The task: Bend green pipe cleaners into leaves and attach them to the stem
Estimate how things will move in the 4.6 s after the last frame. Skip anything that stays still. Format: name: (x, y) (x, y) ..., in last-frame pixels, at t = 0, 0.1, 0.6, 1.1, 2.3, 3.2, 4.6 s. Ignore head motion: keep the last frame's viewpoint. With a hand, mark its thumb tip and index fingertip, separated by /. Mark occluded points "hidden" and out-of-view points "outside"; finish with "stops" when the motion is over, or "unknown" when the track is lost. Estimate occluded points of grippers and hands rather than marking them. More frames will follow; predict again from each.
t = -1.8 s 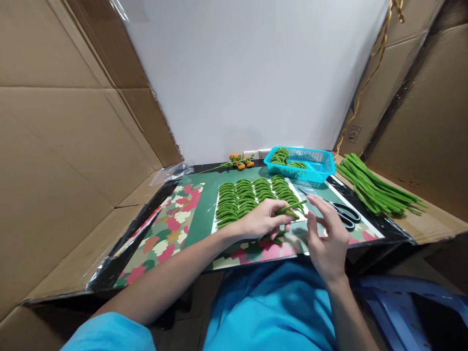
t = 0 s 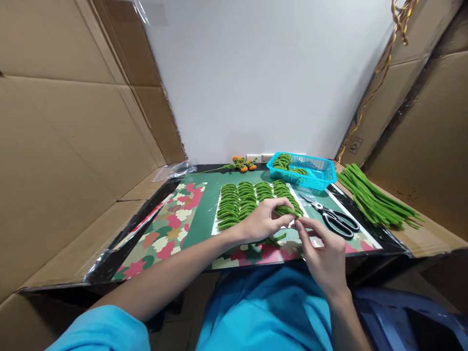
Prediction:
green pipe cleaner leaf: (287, 211) (286, 212) (289, 219) (290, 217) (297, 218) (294, 208) (282, 213)
left hand: (302, 219)/(294, 217) (303, 220)/(294, 219) (301, 227)/(294, 231) (302, 223)/(295, 225) (306, 222)/(298, 222) (303, 218)/(297, 217) (294, 220)/(288, 221)
right hand: (299, 225)/(295, 222) (300, 226)/(296, 223) (303, 231)/(294, 224) (302, 229)/(293, 225) (307, 213)/(308, 214) (298, 219)/(303, 213) (296, 223)/(288, 216)

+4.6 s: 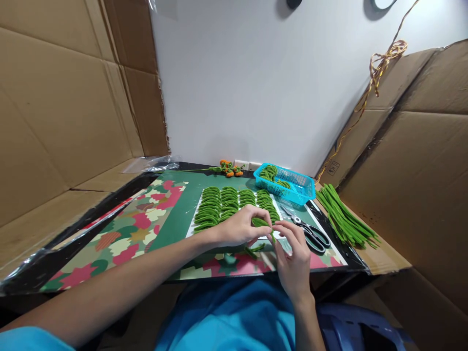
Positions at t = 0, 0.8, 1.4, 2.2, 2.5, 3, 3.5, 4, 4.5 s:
green pipe cleaner leaf: (265, 225) (269, 227) (272, 235) (275, 233) (275, 232) (276, 230) (277, 234) (273, 234) (270, 228)
left hand: (276, 233)/(270, 234) (285, 237)/(278, 237) (276, 238)/(278, 244) (290, 240)/(282, 245) (283, 242)/(276, 247) (290, 233)/(279, 243) (282, 236)/(279, 242) (279, 236)/(274, 243) (284, 234)/(274, 243)
right hand: (277, 236)/(271, 229) (282, 238)/(276, 244) (282, 230)/(286, 248) (287, 235)/(285, 254) (285, 230)/(288, 255) (286, 236)/(283, 249) (288, 229)/(288, 251) (284, 229)/(286, 252) (281, 233)/(278, 245)

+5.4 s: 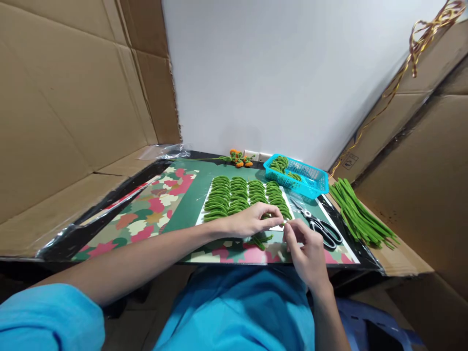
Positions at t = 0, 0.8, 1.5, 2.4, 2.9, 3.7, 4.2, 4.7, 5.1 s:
green pipe cleaner leaf: (278, 220) (282, 224) (279, 219) (281, 219) (279, 221) (291, 220) (290, 225) (290, 228) (286, 226)
left hand: (289, 222)/(283, 227) (291, 221)/(280, 234) (288, 224)/(282, 230) (290, 223)/(280, 232) (289, 229)/(285, 231) (295, 229)/(288, 234) (296, 221)/(287, 229) (295, 228)/(288, 229) (293, 225)/(284, 227)
right hand: (286, 225)/(283, 237) (291, 228)/(283, 224) (290, 224)/(283, 228) (290, 224)/(284, 229) (289, 228)/(285, 238) (299, 218)/(295, 217) (294, 221)/(299, 212) (292, 223)/(298, 213) (290, 222)/(299, 212)

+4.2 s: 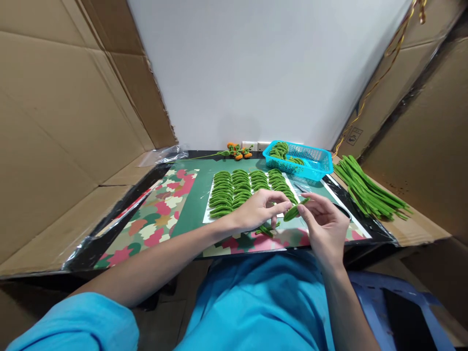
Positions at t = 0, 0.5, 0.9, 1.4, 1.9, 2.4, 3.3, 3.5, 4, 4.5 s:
green pipe cleaner leaf: (294, 211) (294, 213) (290, 212) (292, 209) (290, 206) (287, 204) (287, 207) (287, 211) (291, 204) (296, 211)
left hand: (298, 206)/(292, 215) (298, 213)/(292, 215) (297, 210)/(288, 213) (295, 209)/(291, 211) (291, 208)/(288, 210) (284, 210)/(284, 209) (289, 207)/(285, 207) (294, 205)/(285, 207) (293, 202)/(289, 197) (299, 211)/(288, 217)
right hand: (297, 205)/(301, 196) (295, 208)/(301, 197) (294, 207)/(301, 196) (295, 206)/(303, 192) (289, 210)/(293, 197) (286, 210)/(289, 200) (286, 211)/(288, 202) (286, 210)/(288, 202) (288, 208)/(290, 199) (301, 210)/(297, 196)

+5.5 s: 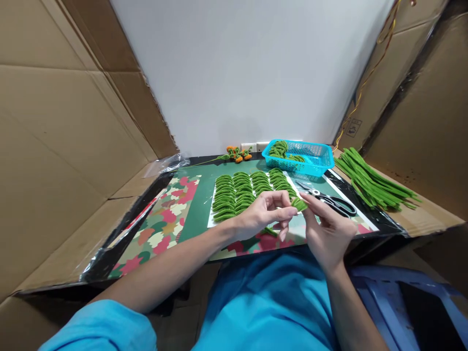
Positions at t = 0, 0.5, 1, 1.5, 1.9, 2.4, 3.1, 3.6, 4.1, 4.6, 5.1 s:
green pipe cleaner leaf: (299, 204) (294, 202) (290, 207) (297, 205) (297, 205) (304, 207) (306, 210) (306, 202) (299, 209) (299, 209) (296, 215)
short green pipe cleaner piece: hidden hidden hidden hidden hidden hidden hidden hidden (266, 223) (272, 205) (273, 204)
left hand: (301, 212)/(286, 214) (300, 206)/(287, 214) (297, 205)/(282, 215) (292, 204)/(280, 216) (299, 206)/(277, 219) (295, 208)/(285, 224) (296, 212)/(282, 225) (293, 207)/(286, 221) (280, 236)/(276, 230) (278, 211)/(276, 214) (283, 202)/(278, 204)
right hand: (304, 206)/(300, 195) (300, 206)/(289, 194) (296, 210)/(283, 201) (293, 209)/(288, 199) (301, 204)/(298, 197) (297, 207)/(296, 204) (299, 210)/(299, 206) (301, 202)/(298, 199) (304, 208)/(294, 205) (307, 207)/(302, 203) (300, 214)/(296, 209)

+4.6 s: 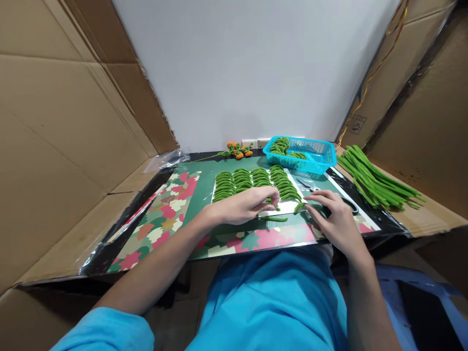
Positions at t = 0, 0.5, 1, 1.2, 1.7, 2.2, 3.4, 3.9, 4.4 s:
green pipe cleaner leaf: (299, 207) (297, 214) stops
short green pipe cleaner piece: (272, 203) (273, 202) (281, 201) (279, 201) (283, 199) (285, 204) (278, 203) (266, 193) (266, 195)
left hand: (278, 209)/(276, 212) (283, 200)/(278, 201) (291, 203)/(287, 204) (290, 201)/(286, 202) (292, 201)/(289, 192) (291, 208)/(293, 201) (291, 206)/(286, 207) (281, 190)/(274, 192) (284, 195)/(276, 198)
right hand: (308, 205)/(303, 201) (300, 212)/(296, 207) (285, 211)/(287, 203) (286, 210)/(284, 212) (289, 208)/(287, 211) (296, 205)/(295, 209) (308, 204)/(307, 201) (314, 208)/(311, 181) unknown

